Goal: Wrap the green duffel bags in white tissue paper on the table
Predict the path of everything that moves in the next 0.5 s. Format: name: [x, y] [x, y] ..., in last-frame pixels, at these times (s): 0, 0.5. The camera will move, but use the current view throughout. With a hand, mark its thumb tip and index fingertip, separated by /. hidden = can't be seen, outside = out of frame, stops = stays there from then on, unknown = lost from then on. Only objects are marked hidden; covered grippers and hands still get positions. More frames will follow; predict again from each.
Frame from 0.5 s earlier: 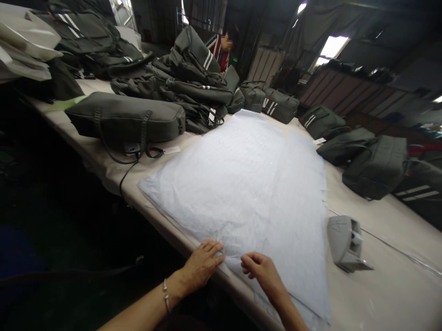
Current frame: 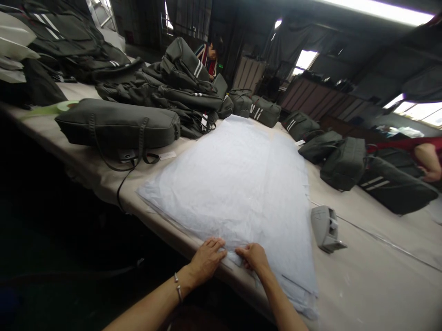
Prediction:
left hand: [220, 260]/[227, 254] [227, 258]/[235, 248]
right hand: [237, 250]/[244, 258] [248, 259]/[246, 255]

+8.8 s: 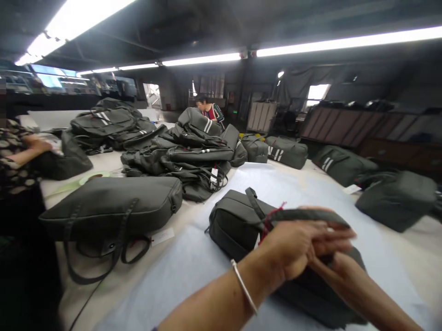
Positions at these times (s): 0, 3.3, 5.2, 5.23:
green duffel bag with white stripes: [283, 253] [263, 239] [250, 234] [251, 233]
left hand: [328, 217]/[326, 208] [261, 195]/[264, 182] [273, 234]/[275, 209] [273, 234]/[275, 209]
right hand: [305, 238]/[305, 241] [291, 200]/[286, 211] [278, 220]/[279, 224] [278, 220]/[279, 225]

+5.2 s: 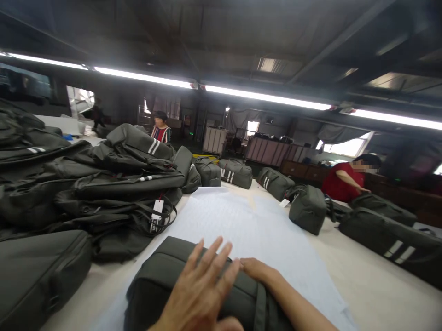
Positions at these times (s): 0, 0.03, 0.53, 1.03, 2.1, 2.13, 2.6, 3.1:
green duffel bag with white stripes: [207, 294] [208, 292] [220, 292] [217, 271] stops
white tissue paper sheet: [266, 253] [266, 253] [266, 253] [266, 253] [266, 253] [266, 253] [266, 253] outside
left hand: [231, 308]/[231, 262] [231, 308]/[231, 262] [231, 271]/[224, 243] [233, 268]/[227, 242] [235, 302]/[238, 259] [236, 312]/[241, 268] unknown
right hand: [237, 268]/[238, 274] [237, 269]/[238, 275] outside unknown

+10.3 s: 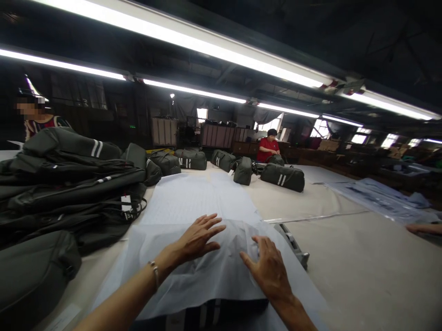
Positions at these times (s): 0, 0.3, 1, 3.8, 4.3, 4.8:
white tissue paper sheet: [211, 267] [209, 261] [210, 263] hidden hidden [196, 261]
right hand: [243, 250]/[250, 240] [257, 246]/[255, 249] [255, 280]/[248, 276] unknown

